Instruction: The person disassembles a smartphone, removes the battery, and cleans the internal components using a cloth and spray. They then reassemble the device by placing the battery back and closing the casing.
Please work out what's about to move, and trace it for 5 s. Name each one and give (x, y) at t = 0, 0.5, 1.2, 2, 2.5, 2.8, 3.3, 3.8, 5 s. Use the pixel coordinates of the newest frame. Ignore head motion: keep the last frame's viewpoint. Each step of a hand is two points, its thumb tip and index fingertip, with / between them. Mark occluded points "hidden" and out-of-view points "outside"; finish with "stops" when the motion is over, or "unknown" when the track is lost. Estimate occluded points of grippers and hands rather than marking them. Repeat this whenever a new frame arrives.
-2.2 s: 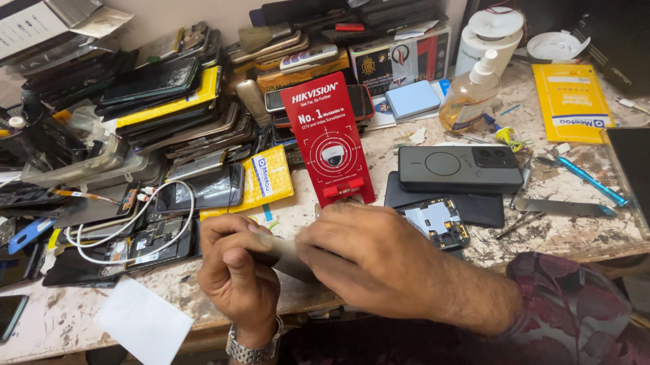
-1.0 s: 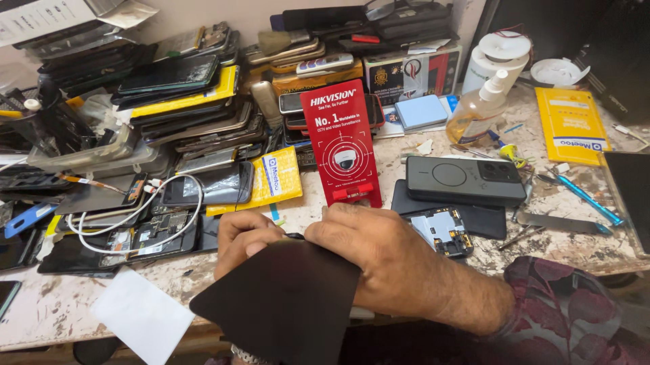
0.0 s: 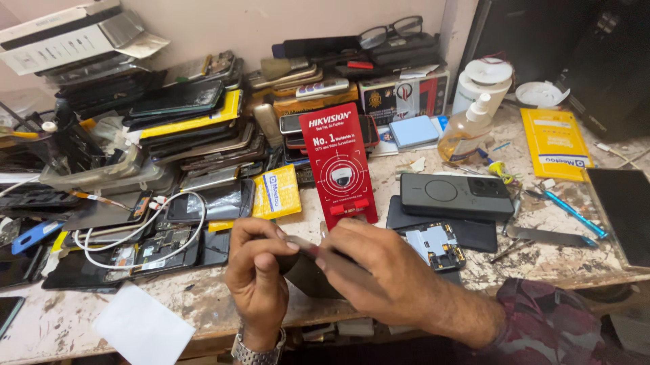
black smartphone: (303, 270) (310, 264) (335, 276) (343, 287) (355, 279) (359, 280) stops
thin black flexible sheet: (340, 268) (375, 266) (445, 302) (431, 319) (435, 316) (480, 310) (461, 313) (462, 317) (445, 316)
left hand: (267, 254)/(288, 246) (320, 273)/(254, 221) (367, 280)/(278, 241) (374, 293)/(293, 244) (382, 287)/(311, 242) (382, 286)/(312, 241) (384, 283)/(316, 242) (381, 284)/(316, 246) (385, 281)/(321, 246)
right hand: (329, 270)/(327, 256) (348, 266)/(355, 256) (390, 281)/(380, 261) (409, 315)/(393, 279) (423, 320)/(410, 275) (423, 299)/(403, 280) (421, 292)/(401, 267) (420, 304)/(400, 281) (414, 298)/(406, 268)

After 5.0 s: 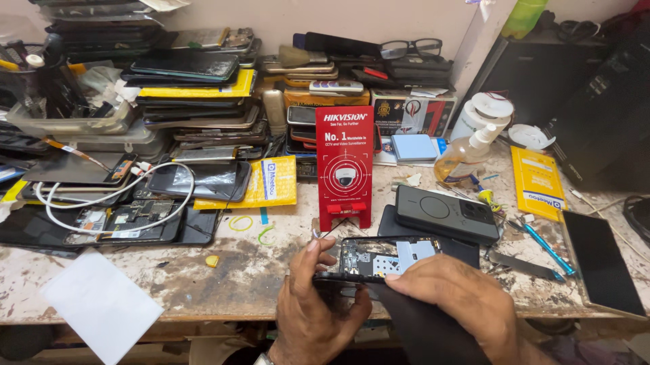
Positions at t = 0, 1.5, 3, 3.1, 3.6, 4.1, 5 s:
black smartphone: (345, 285) (342, 301) (364, 298) (354, 291) (330, 267) (327, 273) (337, 290)
thin black flexible sheet: (427, 328) (424, 360) (401, 345) (453, 336) (480, 322) (436, 321) (415, 339)
left hand: (363, 289)/(313, 244) (367, 301)/(306, 256) (373, 309)/(363, 277) (366, 292)/(333, 255) (356, 275)/(302, 222) (355, 279)/(298, 228) (355, 299)/(312, 241)
right hand: (398, 307)/(395, 277) (406, 352)/(376, 329) (400, 341)/(386, 305) (412, 305)/(411, 287) (407, 281)/(408, 261) (406, 304)/(400, 274) (396, 333)/(382, 301)

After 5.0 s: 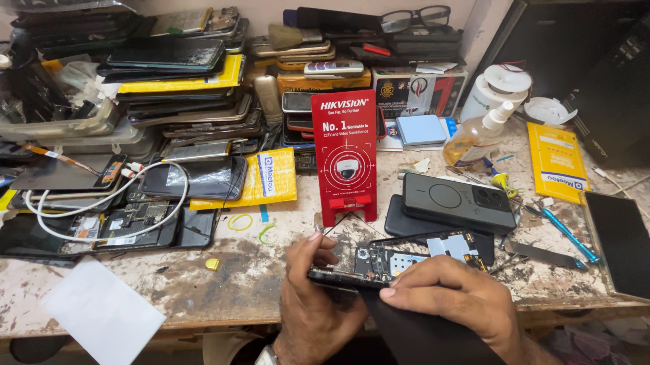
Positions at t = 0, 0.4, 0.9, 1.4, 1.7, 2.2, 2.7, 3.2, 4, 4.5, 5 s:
black smartphone: (343, 283) (351, 277) (339, 259) (327, 270) (323, 268) (327, 261) (334, 257) (339, 255) (339, 251) (340, 248) (343, 259)
thin black flexible sheet: (427, 335) (446, 328) (443, 312) (461, 320) (451, 327) (429, 323) (401, 310) (402, 309) (403, 302) (424, 301) (469, 304)
left hand: (363, 290)/(315, 235) (372, 286)/(319, 230) (362, 269)/(324, 250) (360, 271)/(316, 261) (352, 267)/(308, 260) (355, 263)/(311, 245) (359, 259)/(322, 241) (358, 259)/(326, 242) (359, 256)/(325, 234) (364, 255)/(329, 235) (367, 263)/(332, 247)
right hand: (406, 329)/(391, 296) (429, 322)/(411, 293) (398, 287)/(388, 262) (409, 283)/(418, 267) (402, 296)/(410, 273) (401, 307)/(407, 273) (394, 305)/(399, 274) (400, 311)/(401, 271) (407, 302)/(399, 261) (398, 277)/(389, 240) (393, 259)/(394, 247)

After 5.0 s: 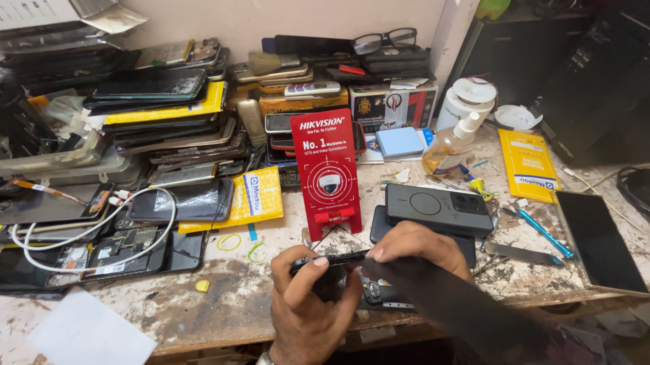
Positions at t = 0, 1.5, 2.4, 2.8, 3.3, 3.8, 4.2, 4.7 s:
black smartphone: (330, 274) (322, 287) (277, 254) (299, 254) (297, 254) (295, 269) (321, 286) (334, 297)
thin black flexible sheet: (452, 309) (415, 322) (338, 293) (368, 284) (364, 300) (364, 307) (407, 304) (396, 334)
left hand: (355, 275)/(317, 263) (347, 290)/(288, 261) (297, 271)/(262, 226) (307, 260)/(270, 218) (308, 256)/(268, 218) (321, 277)/(248, 224) (353, 293)/(287, 243) (360, 313)/(305, 259)
right hand: (378, 270)/(378, 258) (389, 314)/(370, 277) (330, 273)/(324, 241) (346, 262)/(328, 236) (347, 279)/(332, 239) (346, 286)/(335, 267) (381, 302)/(374, 279) (402, 336)/(386, 287)

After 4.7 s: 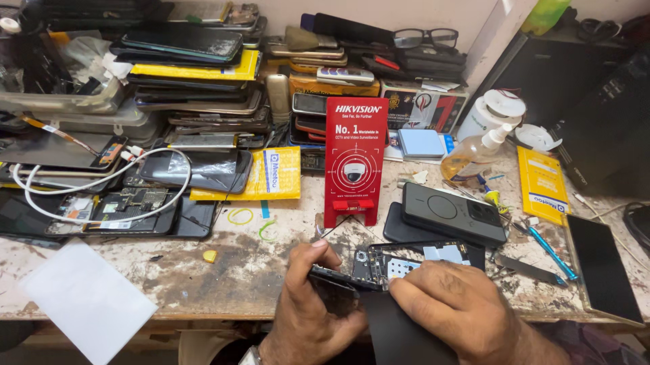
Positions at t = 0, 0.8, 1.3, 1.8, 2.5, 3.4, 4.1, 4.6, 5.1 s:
black smartphone: (339, 287) (348, 287) (343, 279) (355, 275) (356, 294) (346, 283) (298, 255) (288, 238) (288, 245)
thin black flexible sheet: (401, 332) (394, 331) (382, 326) (422, 321) (399, 339) (390, 334) (379, 311) (333, 309) (337, 312)
left hand: (360, 306)/(319, 245) (369, 299)/(327, 253) (368, 295)/(326, 245) (376, 282)/(337, 239) (374, 301)/(333, 255) (366, 298)/(320, 239) (328, 271)/(259, 207) (294, 240)/(295, 219) (295, 240)/(292, 222)
right hand: (406, 334)/(397, 284) (416, 316)/(406, 288) (409, 316)/(391, 275) (437, 307)/(411, 268) (427, 326)/(414, 299) (417, 321)/(403, 297) (351, 300)/(343, 244) (329, 284)/(321, 236) (327, 294)/(319, 246)

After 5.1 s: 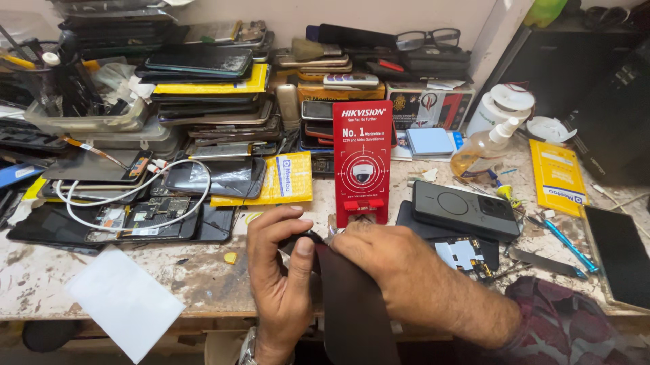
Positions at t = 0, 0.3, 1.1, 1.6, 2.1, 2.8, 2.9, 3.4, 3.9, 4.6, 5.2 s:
black smartphone: (303, 246) (304, 249) (318, 254) (306, 251) (307, 253) (294, 249) (291, 253) (298, 247) (302, 242) (310, 241) (312, 242)
thin black flexible sheet: (352, 309) (352, 308) (394, 280) (342, 314) (341, 317) (328, 312) (327, 314) (349, 310) (381, 241) (366, 292) (370, 298)
left hand: (309, 241)/(305, 225) (306, 240)/(306, 227) (311, 243)/(308, 215) (302, 250)/(308, 223) (302, 250)/(308, 221) (310, 250)/(285, 214) (309, 250)/(288, 215) (303, 253)/(300, 212) (301, 235)/(303, 205) (318, 223)/(311, 199) (324, 226)/(317, 198)
right hand: (342, 292)/(332, 246) (340, 298)/(332, 252) (342, 269)/(347, 262) (332, 303)/(337, 270) (341, 306)/(335, 273) (338, 294)/(336, 259) (341, 295)/(335, 261) (332, 296)/(338, 267) (329, 268)/(329, 249) (343, 256)/(342, 244) (348, 267)/(345, 250)

